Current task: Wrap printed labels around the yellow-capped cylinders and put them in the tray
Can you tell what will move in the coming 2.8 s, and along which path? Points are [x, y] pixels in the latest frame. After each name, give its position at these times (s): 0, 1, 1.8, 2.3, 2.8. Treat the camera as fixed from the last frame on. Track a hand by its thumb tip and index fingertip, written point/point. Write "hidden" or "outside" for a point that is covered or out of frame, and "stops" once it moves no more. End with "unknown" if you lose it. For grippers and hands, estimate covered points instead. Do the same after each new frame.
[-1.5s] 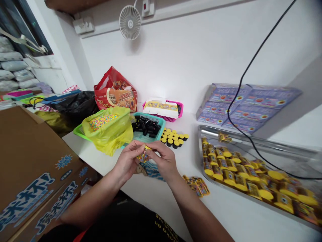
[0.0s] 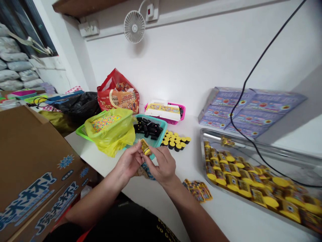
yellow printed label sleeve: [144, 147] [145, 146] [144, 147] [143, 149] [142, 158]
left hand: [143, 143]/[143, 144] [144, 144]/[146, 146] [143, 147]/[142, 147] [140, 145]/[138, 150] [145, 154]/[142, 151]
right hand: [147, 156]/[149, 147] [150, 154]/[147, 148] [147, 155]/[148, 148] [149, 154]/[149, 146] [151, 150]/[147, 148]

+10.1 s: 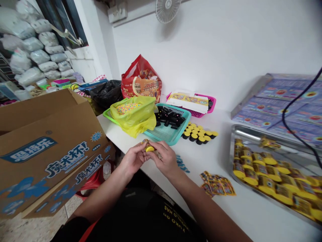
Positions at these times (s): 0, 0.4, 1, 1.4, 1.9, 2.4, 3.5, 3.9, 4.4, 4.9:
yellow-capped black cylinder: [149, 149] [148, 150] [147, 148] [149, 149] [149, 147] [150, 147] [143, 152] [166, 166] [311, 190] hidden
yellow printed label sleeve: [147, 146] [146, 146] [146, 145] [148, 145] [148, 143] [149, 145] [141, 155] [166, 164] [315, 188] hidden
left hand: [146, 142]/[148, 142] [147, 143]/[147, 143] [145, 143]/[148, 143] [148, 145]/[150, 146] [147, 144]/[150, 144] [148, 145]/[151, 145] [151, 149]/[152, 149] [170, 164]/[170, 161] [178, 163]/[173, 160] [167, 158]/[164, 161]
right hand: [150, 151]/[148, 143] [151, 150]/[147, 145] [150, 150]/[147, 143] [153, 151]/[147, 147] [152, 150]/[150, 142] [153, 149]/[151, 144] [149, 154]/[149, 148] [170, 165]/[168, 164] [297, 186]/[309, 186] [237, 162]/[237, 164]

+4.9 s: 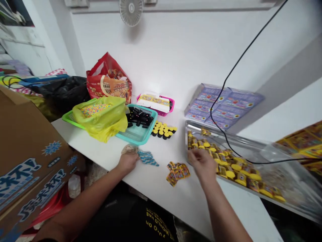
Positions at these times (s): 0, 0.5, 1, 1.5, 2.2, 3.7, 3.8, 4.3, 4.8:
yellow-capped black cylinder: hidden hidden hidden hidden [167, 134] [135, 153] stops
yellow printed label sleeve: hidden hidden [179, 166] [168, 156] [145, 156] [130, 159] [130, 159] [129, 162] [130, 164]
left hand: [139, 158]/[137, 161] [159, 162]/[154, 166] [181, 166]/[176, 164] [172, 157]/[163, 156] [148, 160]/[141, 160] [135, 163]/[133, 158] [135, 163]/[132, 158] [131, 159]/[133, 157] [129, 158]/[134, 158]
right hand: [189, 151]/[189, 152] [192, 147]/[190, 149] [202, 148]/[200, 149] [169, 160]/[171, 162] [164, 135]/[168, 132] [134, 151]/[141, 150] [134, 151]/[140, 150] stops

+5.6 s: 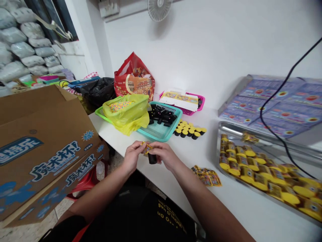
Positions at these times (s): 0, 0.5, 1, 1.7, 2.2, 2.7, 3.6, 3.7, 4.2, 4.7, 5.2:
yellow-capped black cylinder: [152, 157] [158, 149] [155, 148] [152, 148] [153, 147] [153, 149] [150, 149] [150, 149] [148, 152] [145, 150] [145, 148]
yellow printed label sleeve: [147, 148] [147, 149] [147, 153] [147, 154] [151, 157] [154, 159] [145, 155] [145, 154] [144, 152] stops
left hand: [146, 143]/[148, 145] [149, 151]/[144, 153] [152, 156]/[149, 155] [153, 157]/[150, 153] [153, 154]/[153, 154] [152, 152]/[156, 152] [148, 147]/[145, 151] [148, 147]/[144, 150] [144, 145]/[146, 152] [143, 146]/[145, 149] [142, 145]/[143, 148]
right hand: [150, 150]/[148, 148] [157, 144]/[156, 143] [156, 143]/[156, 143] [152, 147]/[154, 145] [152, 146]/[156, 147] [151, 146]/[158, 147] [148, 151]/[148, 149] [148, 150]/[148, 148] [148, 153]/[145, 151] [144, 153]/[143, 147] [145, 151]/[146, 144]

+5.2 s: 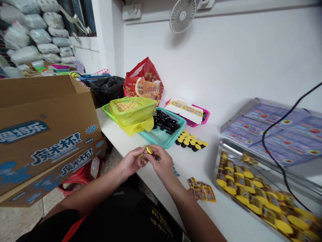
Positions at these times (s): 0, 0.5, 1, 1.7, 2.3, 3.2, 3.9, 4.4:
yellow-capped black cylinder: [148, 151] [148, 152] [152, 150] [150, 149] [149, 149] [149, 150] [148, 153] [169, 166]
yellow printed label sleeve: [144, 155] [143, 156] [150, 146] [149, 146] [149, 145] [149, 147] [147, 155] hidden
left hand: [145, 148]/[145, 151] [146, 150]/[144, 152] [144, 141]/[148, 148] [148, 142]/[149, 143] [148, 144]/[150, 146] [149, 145]/[150, 148] [152, 150]/[151, 149] [173, 161]/[175, 164]
right hand: [147, 154]/[149, 147] [147, 155]/[148, 149] [152, 153]/[153, 148] [151, 152]/[150, 144] [152, 153]/[149, 146] [152, 152]/[149, 149] [149, 153]/[147, 151] [164, 169]/[169, 162]

